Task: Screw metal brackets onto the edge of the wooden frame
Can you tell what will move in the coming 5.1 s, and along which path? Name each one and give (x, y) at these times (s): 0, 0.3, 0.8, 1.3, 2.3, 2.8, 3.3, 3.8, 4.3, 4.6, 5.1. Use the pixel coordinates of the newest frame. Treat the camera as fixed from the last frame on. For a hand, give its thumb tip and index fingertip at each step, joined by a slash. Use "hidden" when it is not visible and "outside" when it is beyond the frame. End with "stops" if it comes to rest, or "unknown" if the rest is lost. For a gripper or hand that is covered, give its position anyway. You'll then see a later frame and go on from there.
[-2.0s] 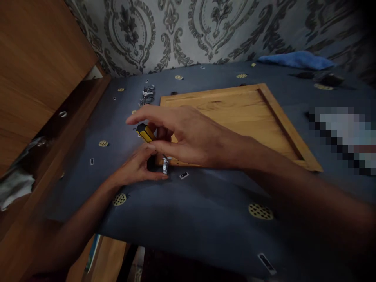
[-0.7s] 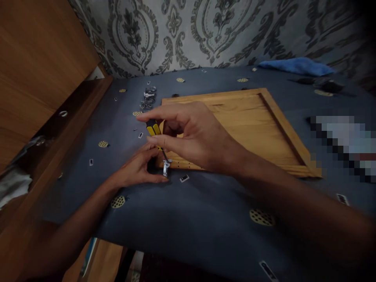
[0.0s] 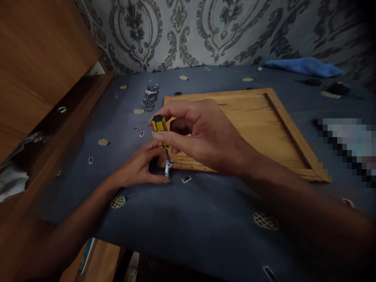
left hand: (173, 179)/(167, 165) (174, 180)/(167, 164) (173, 180)/(171, 160) (172, 179)/(171, 160) (173, 179)/(169, 162) (171, 180)/(168, 162) (172, 180)/(173, 156) (173, 179)/(164, 165) stops
right hand: (150, 134)/(155, 132) (153, 136)/(155, 134) (147, 140)/(160, 134) (148, 140)/(161, 142) (155, 139)/(136, 109) (144, 139)/(165, 130) (147, 145)/(154, 132) (147, 131)/(157, 128) (148, 130)/(162, 128) (149, 129)/(159, 126) (149, 132)/(159, 130)

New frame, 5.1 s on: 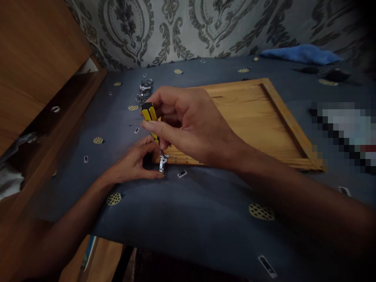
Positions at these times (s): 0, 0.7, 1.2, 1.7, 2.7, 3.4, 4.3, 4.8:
left hand: (168, 174)/(157, 162) (168, 174)/(158, 161) (168, 174)/(157, 162) (167, 174)/(164, 156) (168, 174)/(166, 154) (167, 174)/(161, 158) (169, 174)/(160, 160) (167, 173)/(164, 154)
right hand: (137, 126)/(147, 123) (145, 125)/(149, 121) (143, 131)/(140, 121) (134, 133)/(152, 120) (143, 132)/(153, 132) (136, 135)/(159, 125) (139, 136)/(160, 130) (137, 136)/(164, 131)

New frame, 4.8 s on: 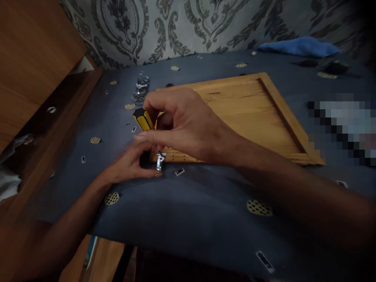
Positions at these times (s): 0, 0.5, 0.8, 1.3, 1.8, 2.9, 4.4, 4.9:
yellow and black screwdriver: (147, 127) (147, 128) (148, 128) (157, 115) (156, 119) (151, 124) (185, 121) (184, 120)
left hand: (164, 171)/(161, 152) (164, 172)/(155, 161) (164, 172)/(155, 159) (166, 172)/(156, 158) (166, 171)/(154, 160) (166, 172)/(156, 159) (165, 173)/(161, 156) (164, 174)/(162, 156)
right hand: (131, 135)/(159, 128) (134, 138)/(159, 128) (132, 136)/(157, 125) (140, 116)/(162, 113) (143, 120)/(166, 115) (139, 134)/(153, 121) (180, 115)/(189, 105) (188, 110)/(190, 102)

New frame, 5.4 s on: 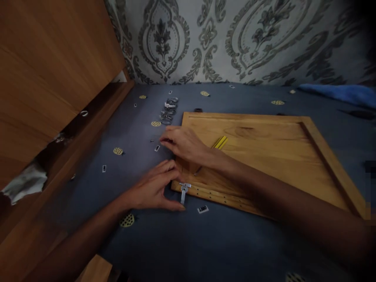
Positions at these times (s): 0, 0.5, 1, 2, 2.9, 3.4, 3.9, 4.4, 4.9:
small screw: (152, 141) (150, 142) (163, 136) hidden (218, 184) (218, 182) (196, 189) (187, 190) (190, 186)
right hand: (163, 140)/(160, 143) (153, 141)/(151, 144) (165, 137)/(161, 137) (213, 165)/(203, 162) (221, 185)/(222, 187) (223, 183)/(221, 187) (194, 189)/(198, 193) (185, 188)/(187, 192) (191, 185)/(194, 190)

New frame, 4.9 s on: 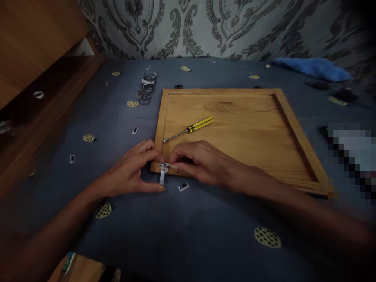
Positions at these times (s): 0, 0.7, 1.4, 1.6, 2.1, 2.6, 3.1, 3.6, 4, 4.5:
right hand: (171, 164)/(174, 169) (171, 161)/(163, 163) (167, 164)/(152, 160) (164, 164)/(150, 158) (163, 165)/(148, 160) (172, 162)/(159, 154) (173, 189)/(175, 191) (159, 218)/(157, 188) (175, 219)/(162, 196) (152, 226)/(156, 189)

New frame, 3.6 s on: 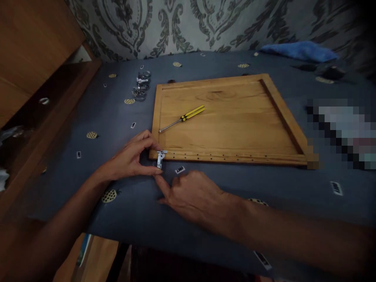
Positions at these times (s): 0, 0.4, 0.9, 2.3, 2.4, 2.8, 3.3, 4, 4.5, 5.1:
small screw: hidden hidden hidden hidden hidden hidden hidden hidden (173, 177) (167, 157)
right hand: (161, 201)/(157, 176) (176, 200)/(162, 182) (155, 209)/(157, 177) (151, 195)/(157, 172) (148, 193)/(153, 171) (141, 186)/(140, 168) (146, 188)/(139, 186) (169, 200)/(163, 208) (175, 174)/(178, 182) (168, 154)/(170, 159)

